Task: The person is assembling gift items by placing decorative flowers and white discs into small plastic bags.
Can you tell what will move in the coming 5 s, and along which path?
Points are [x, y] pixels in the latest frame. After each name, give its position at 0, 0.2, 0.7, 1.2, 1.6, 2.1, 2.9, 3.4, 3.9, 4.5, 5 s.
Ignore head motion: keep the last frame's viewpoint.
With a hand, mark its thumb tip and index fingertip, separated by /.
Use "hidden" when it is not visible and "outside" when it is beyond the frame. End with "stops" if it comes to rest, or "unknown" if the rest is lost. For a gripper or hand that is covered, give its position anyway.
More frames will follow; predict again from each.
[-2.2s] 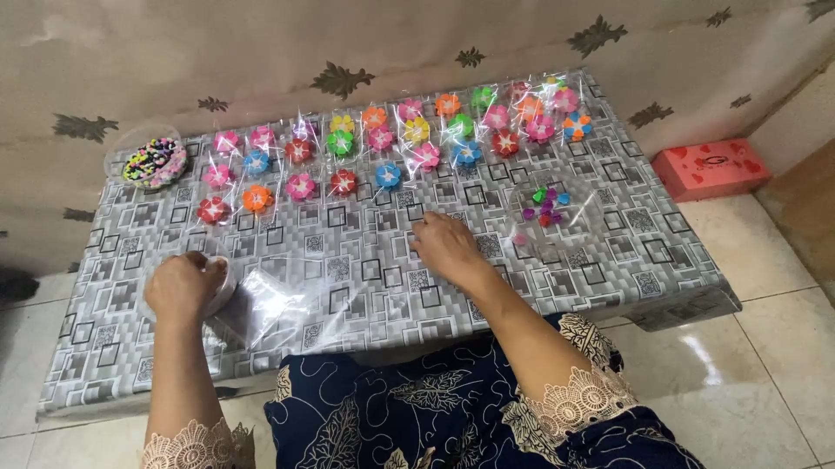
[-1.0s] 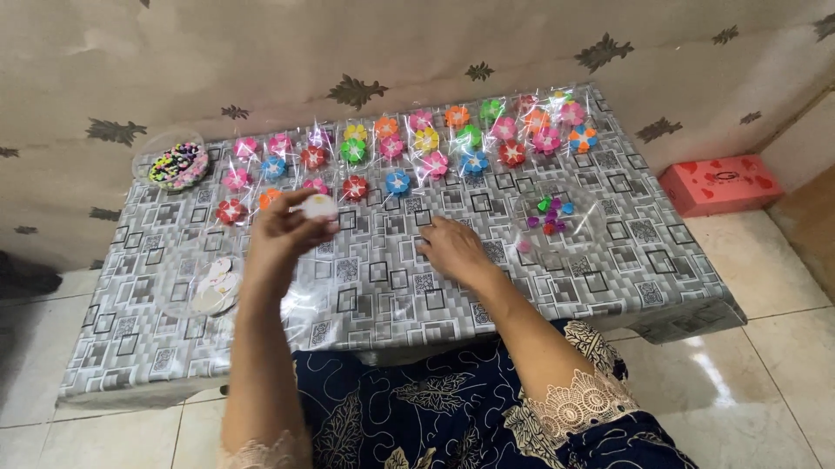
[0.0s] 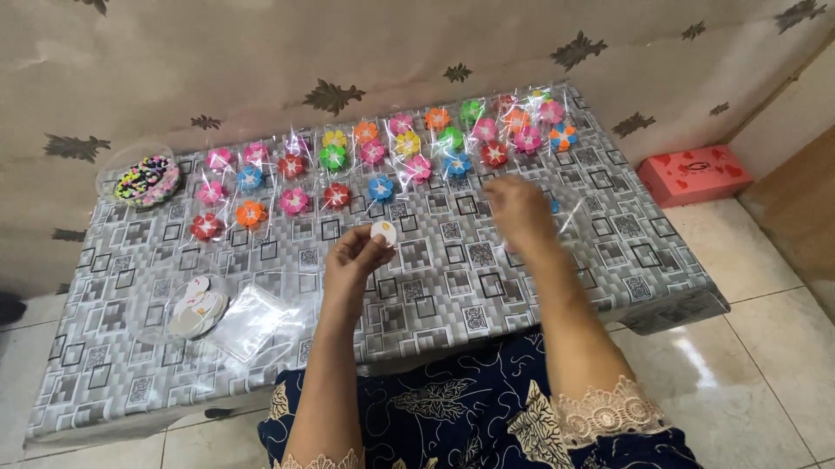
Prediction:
white paper disc: [384, 233] [379, 231] [381, 230] [382, 235] [383, 235] [384, 237] [381, 237] [382, 238] [384, 238] [391, 247] [403, 257]
small purple clip: [518, 223] [518, 223] [518, 223] [518, 223] [518, 223] [518, 223] [518, 223] [515, 222] [503, 182] [411, 229] [403, 251]
left hand: [382, 236]/[383, 230] [374, 233]/[377, 229] [375, 234]/[378, 229] [377, 235]/[381, 230] [375, 235]/[379, 232] [377, 237]/[381, 233] [374, 237]/[379, 233] [375, 236]/[380, 234] [377, 239]/[383, 235] [386, 248]/[388, 237] [393, 264]/[389, 230]
right hand: [494, 199]/[484, 192] [540, 211]/[526, 207] [545, 205]/[537, 204] [531, 205]/[530, 209] [551, 192]/[553, 189] [543, 204]/[539, 207] [537, 210]/[536, 211] [523, 218]/[523, 220] [502, 194]/[505, 185] [412, 233]/[414, 210] [408, 253]/[402, 238]

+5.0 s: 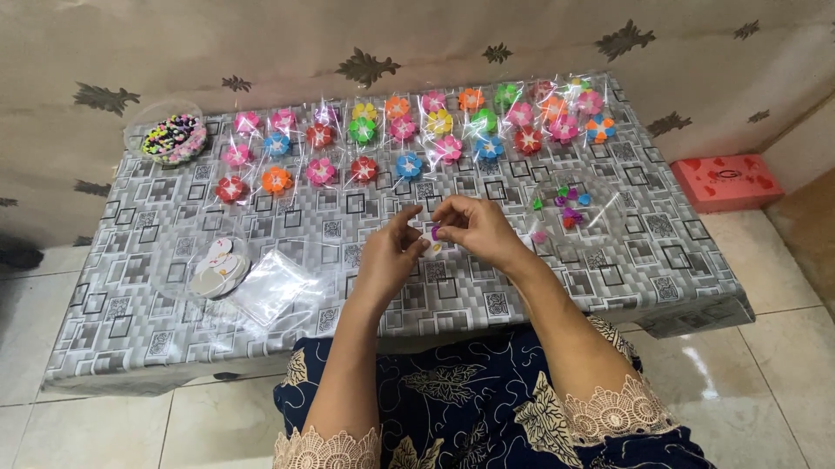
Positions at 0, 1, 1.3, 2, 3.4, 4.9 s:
white paper disc: [432, 238] [428, 225] [426, 225] [424, 222] [428, 226] [409, 224]
small purple clip: [436, 232] [429, 215] [427, 216] [427, 210] [431, 214] [408, 212]
small green clip: [562, 191] [562, 191] [562, 191] hidden hidden [451, 205]
left hand: [422, 245]/[420, 210] [424, 228]/[421, 210] [424, 227]/[423, 214] [419, 219]/[421, 205] [422, 222]/[424, 209] [413, 223]/[408, 211]
right hand: [437, 235]/[432, 220] [435, 223]/[433, 218] [426, 228]/[428, 231] [566, 190]/[559, 189] [557, 194]/[557, 194] [451, 209]/[453, 193]

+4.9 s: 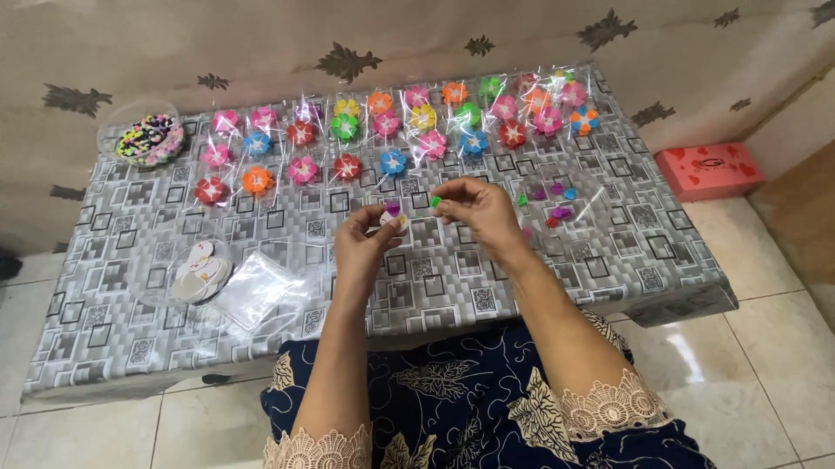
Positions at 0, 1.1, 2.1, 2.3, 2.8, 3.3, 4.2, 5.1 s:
white paper disc: [394, 221] [409, 225] [423, 232] [421, 231] [409, 223] [412, 227] [405, 220] [418, 223]
small purple clip: [393, 210] [409, 214] [420, 224] [415, 224] [409, 211] [414, 215] [397, 210] [407, 218]
small green clip: [436, 202] [419, 219] [431, 236] [429, 234] [418, 220] [421, 222] [410, 209] [418, 212]
small purple clip: [538, 194] [538, 194] [538, 194] [538, 194] [538, 194] [538, 194] [538, 194] [524, 173]
left hand: [397, 221]/[393, 208] [414, 226]/[410, 215] [420, 234]/[419, 224] [419, 232]/[418, 223] [413, 224]/[405, 207] [415, 229]/[410, 212] [406, 221]/[401, 201] [419, 226]/[412, 202]
right hand: [436, 206]/[437, 189] [420, 222]/[421, 204] [422, 218]/[423, 218] [419, 218]/[420, 215] [421, 223]/[419, 220] [422, 226]/[422, 224] [539, 173]/[537, 167] [552, 197]/[548, 198]

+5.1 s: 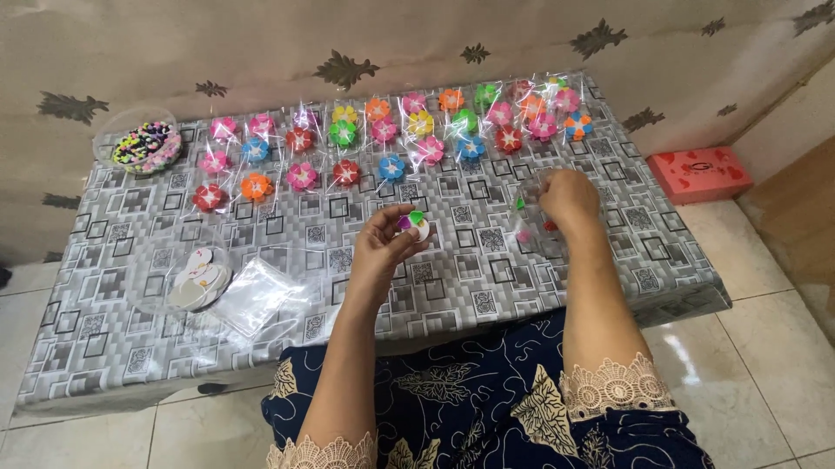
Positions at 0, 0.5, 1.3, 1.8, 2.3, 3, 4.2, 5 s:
small purple clip: [404, 223] [404, 222] [390, 220] [390, 219] [388, 220] [387, 220] hidden [403, 235]
small green clip: [416, 216] [415, 218] [400, 214] [401, 214] [398, 212] [397, 212] [399, 220] [403, 220]
small purple clip: [519, 177] [510, 165] [450, 198] [417, 216] [411, 217] [411, 218] [410, 215] [411, 212]
left hand: [417, 231]/[410, 207] [416, 229]/[411, 209] [404, 227]/[397, 205] [404, 227]/[396, 206] [406, 224]/[396, 206] [405, 224]/[394, 207] [413, 227]/[401, 207] [391, 206]/[408, 207]
right hand: [546, 201]/[542, 202] [516, 168]/[515, 157] [423, 206]/[421, 197] [416, 206]/[414, 203] [407, 208]/[408, 205] [404, 208]/[405, 203] [415, 222]/[416, 218] [519, 203]/[516, 199]

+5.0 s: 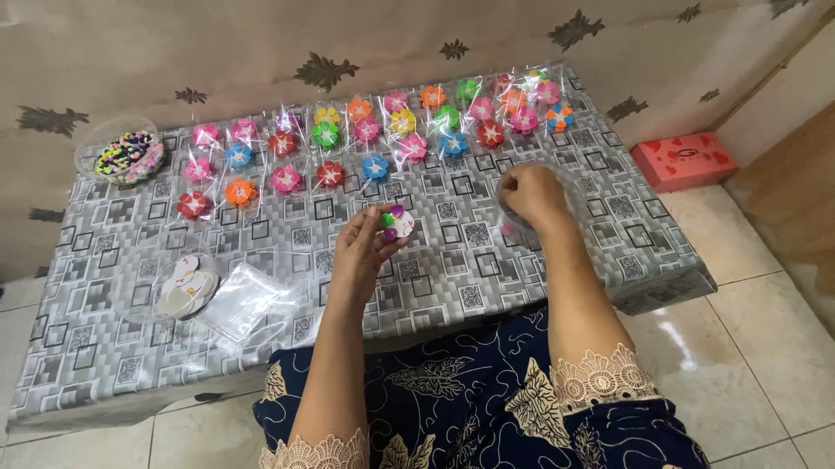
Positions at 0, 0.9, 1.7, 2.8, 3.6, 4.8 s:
white paper disc: [401, 223] [385, 219] [394, 224] [387, 227] [386, 225] [403, 244]
small purple clip: [389, 234] hidden hidden [374, 228] [381, 212] [397, 230]
small green clip: [388, 220] [377, 217] [380, 221] [382, 216] [393, 216] [413, 241]
small purple clip: [397, 211] [387, 207] [389, 211] [393, 213] [398, 231] [410, 253]
small green clip: hidden [449, 178] [402, 207] [400, 227] [390, 238] [398, 256]
left hand: [375, 207]/[393, 206] [388, 221]/[383, 206] [392, 221]/[387, 211] [394, 230]/[374, 199] [390, 224]/[380, 204] [401, 247]/[394, 216]
right hand: [506, 198]/[503, 193] [452, 188]/[452, 176] [400, 210]/[405, 192] [391, 214]/[392, 201] [392, 216]/[391, 214] [399, 231]/[397, 223]

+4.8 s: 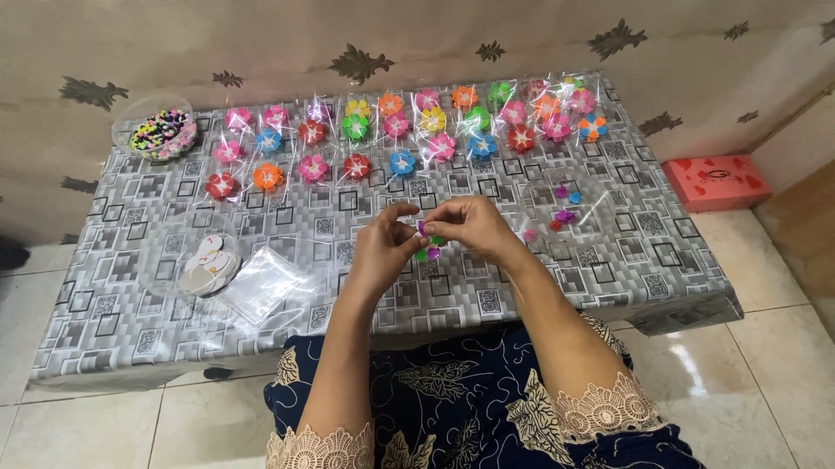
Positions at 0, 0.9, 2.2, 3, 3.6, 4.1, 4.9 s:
white paper disc: [427, 242] [424, 240] [418, 227] [408, 214] [413, 220] [419, 228] [410, 220]
small purple clip: [423, 228] [424, 226] [416, 214] [399, 203] [404, 213] [412, 218] [399, 210]
small green clip: [437, 240] [435, 238] [427, 218] [412, 201] [416, 207] [424, 217] [411, 207]
small purple clip: [433, 251] [429, 251] [428, 235] [423, 215] [426, 215] [434, 230] [423, 217]
small green clip: [421, 254] [418, 251] [418, 239] [415, 225] [422, 230] [426, 239] [417, 230]
left hand: [425, 245]/[420, 213] [419, 240]/[419, 214] [420, 228]/[419, 209] [411, 214]/[403, 195] [418, 221]/[411, 201] [427, 229]/[419, 211] [413, 218]/[406, 203]

